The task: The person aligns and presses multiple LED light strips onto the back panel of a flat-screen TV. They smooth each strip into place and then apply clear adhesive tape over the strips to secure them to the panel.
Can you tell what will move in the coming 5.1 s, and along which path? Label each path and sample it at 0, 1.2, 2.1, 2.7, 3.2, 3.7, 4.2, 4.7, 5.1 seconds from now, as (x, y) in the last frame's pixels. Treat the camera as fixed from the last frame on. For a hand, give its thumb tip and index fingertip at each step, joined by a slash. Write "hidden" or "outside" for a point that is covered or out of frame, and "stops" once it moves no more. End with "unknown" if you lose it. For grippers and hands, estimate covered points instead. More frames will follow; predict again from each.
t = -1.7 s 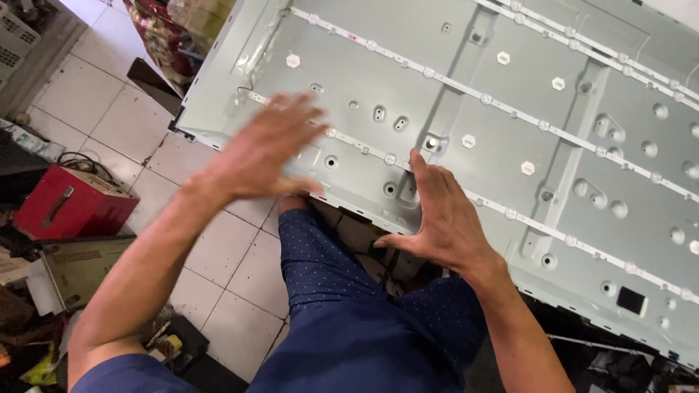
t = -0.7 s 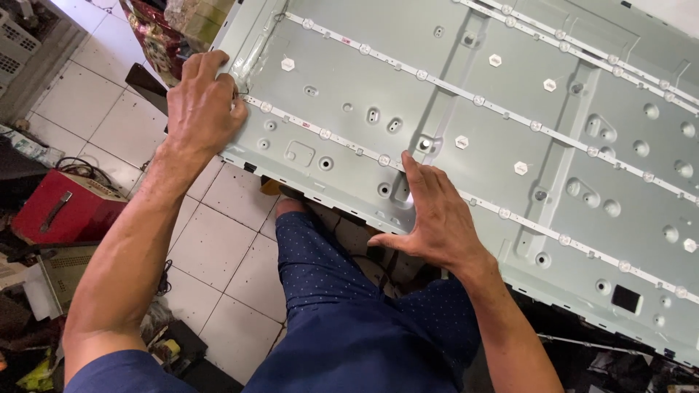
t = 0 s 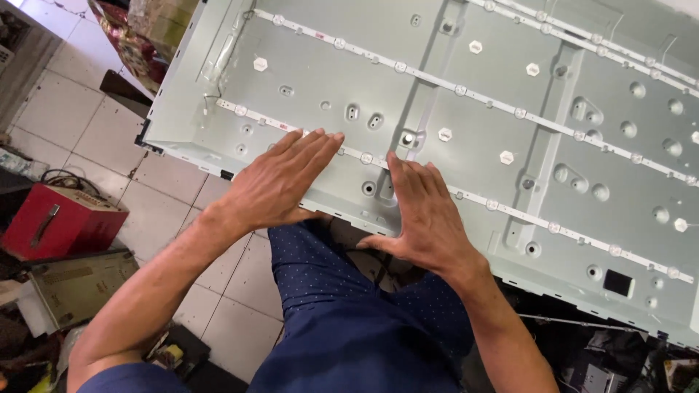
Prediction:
left hand: (328, 222)/(339, 136) (287, 198)/(272, 103) (288, 190)/(293, 125) (281, 197)/(248, 91) (279, 196)/(283, 110) (283, 195)/(293, 125) (402, 260)/(430, 171) (405, 254)/(435, 170) (405, 253)/(433, 174)
right hand: (359, 247)/(388, 153) (357, 246)/(390, 151) (360, 252)/(390, 151) (366, 249)/(393, 156) (366, 249)/(384, 157) (380, 259)/(409, 160) (435, 272)/(487, 180) (474, 282)/(543, 197) (477, 283)/(536, 201)

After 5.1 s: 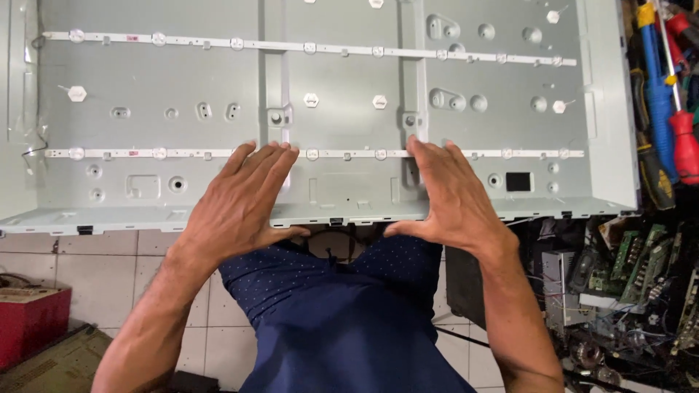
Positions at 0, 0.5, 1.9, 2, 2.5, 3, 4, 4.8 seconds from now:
left hand: (306, 238)/(297, 151) (312, 239)/(299, 146) (314, 246)/(307, 148) (315, 247)/(304, 149) (264, 96)/(227, 18) (264, 84)/(259, 28) (272, 76)/(281, 43) (234, 89)/(203, 27)
right hand: (385, 239)/(406, 140) (453, 223)/(498, 139) (521, 96)/(552, 43) (500, 85)/(526, 41) (495, 79)/(515, 43) (394, 73)/(397, 35) (485, 71)/(518, 39) (406, 84)/(418, 40)

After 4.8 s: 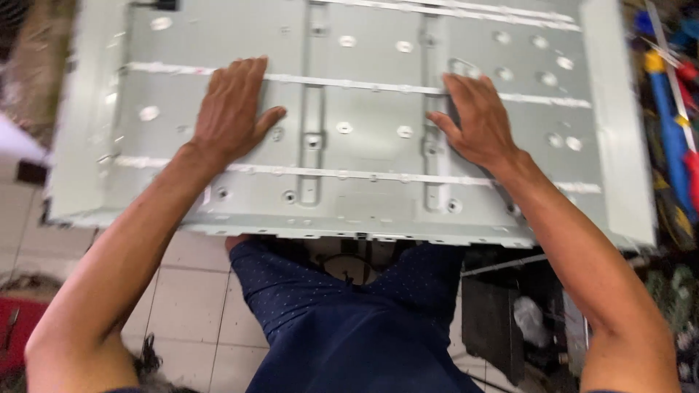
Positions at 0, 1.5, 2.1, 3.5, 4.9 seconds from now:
thin black LED strip wire: (107, 158) (101, 158) (92, 158) (84, 148) (98, 159)
left hand: (281, 111)/(263, 60) (116, 171)/(94, 178) (92, 161)/(79, 170) (65, 180)/(85, 146) (99, 164)/(101, 157)
right hand: (432, 115)/(445, 77) (128, 153)/(124, 152) (116, 148)/(101, 144) (110, 151)/(101, 158) (109, 158)/(104, 160)

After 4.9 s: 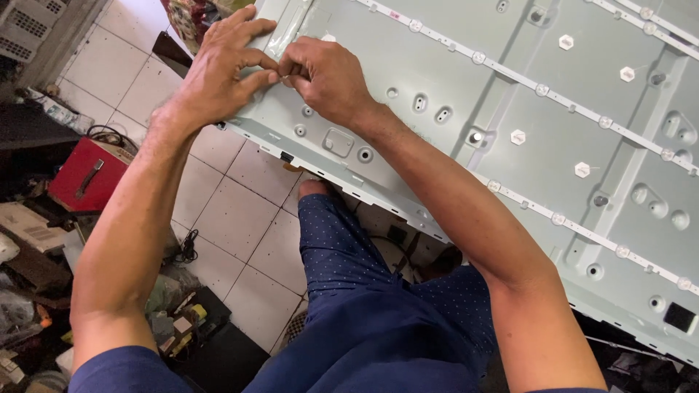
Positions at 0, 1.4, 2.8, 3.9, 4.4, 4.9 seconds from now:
right hand: (289, 78)/(287, 79) (306, 72)/(280, 49) (281, 83)/(289, 76) (281, 75)/(292, 72) (305, 73)/(303, 81) (300, 100)/(290, 81)

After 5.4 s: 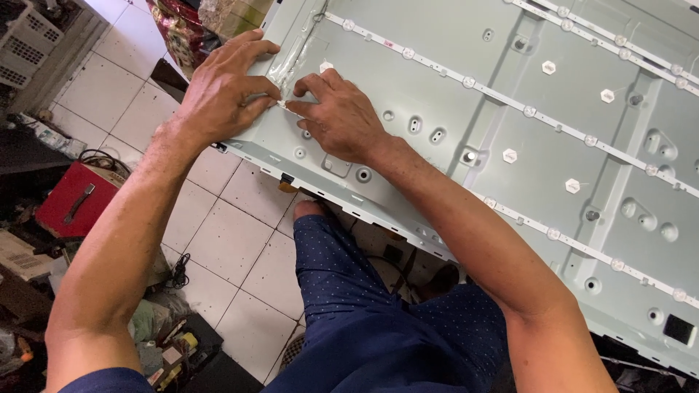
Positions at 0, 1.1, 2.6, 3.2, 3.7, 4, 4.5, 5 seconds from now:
left hand: (275, 98)/(277, 99) (277, 97)/(276, 100) (277, 102)/(277, 100) (272, 116)/(273, 105) (270, 119)/(274, 109) (263, 117)/(272, 109) stops
right hand: (300, 124)/(290, 108) (301, 124)/(288, 106) (300, 125)/(288, 106) (301, 122)/(290, 107) (338, 156)/(327, 117) (368, 178)/(360, 131) stops

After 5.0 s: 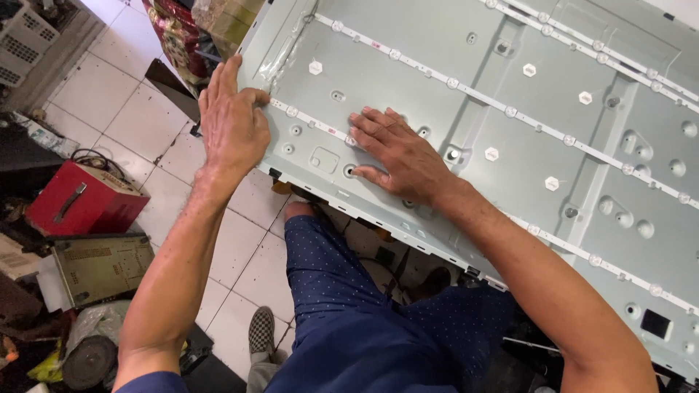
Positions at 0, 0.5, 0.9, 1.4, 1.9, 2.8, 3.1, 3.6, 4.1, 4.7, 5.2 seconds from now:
left hand: (250, 116)/(265, 108) (254, 120)/(266, 109) (253, 114)/(265, 106) (256, 117)/(266, 108) (254, 116)/(266, 106) (256, 114)/(264, 107) (254, 114)/(264, 108) (251, 111)/(261, 97) (242, 103)/(242, 102) (252, 106)/(245, 109) (242, 102)/(240, 107)

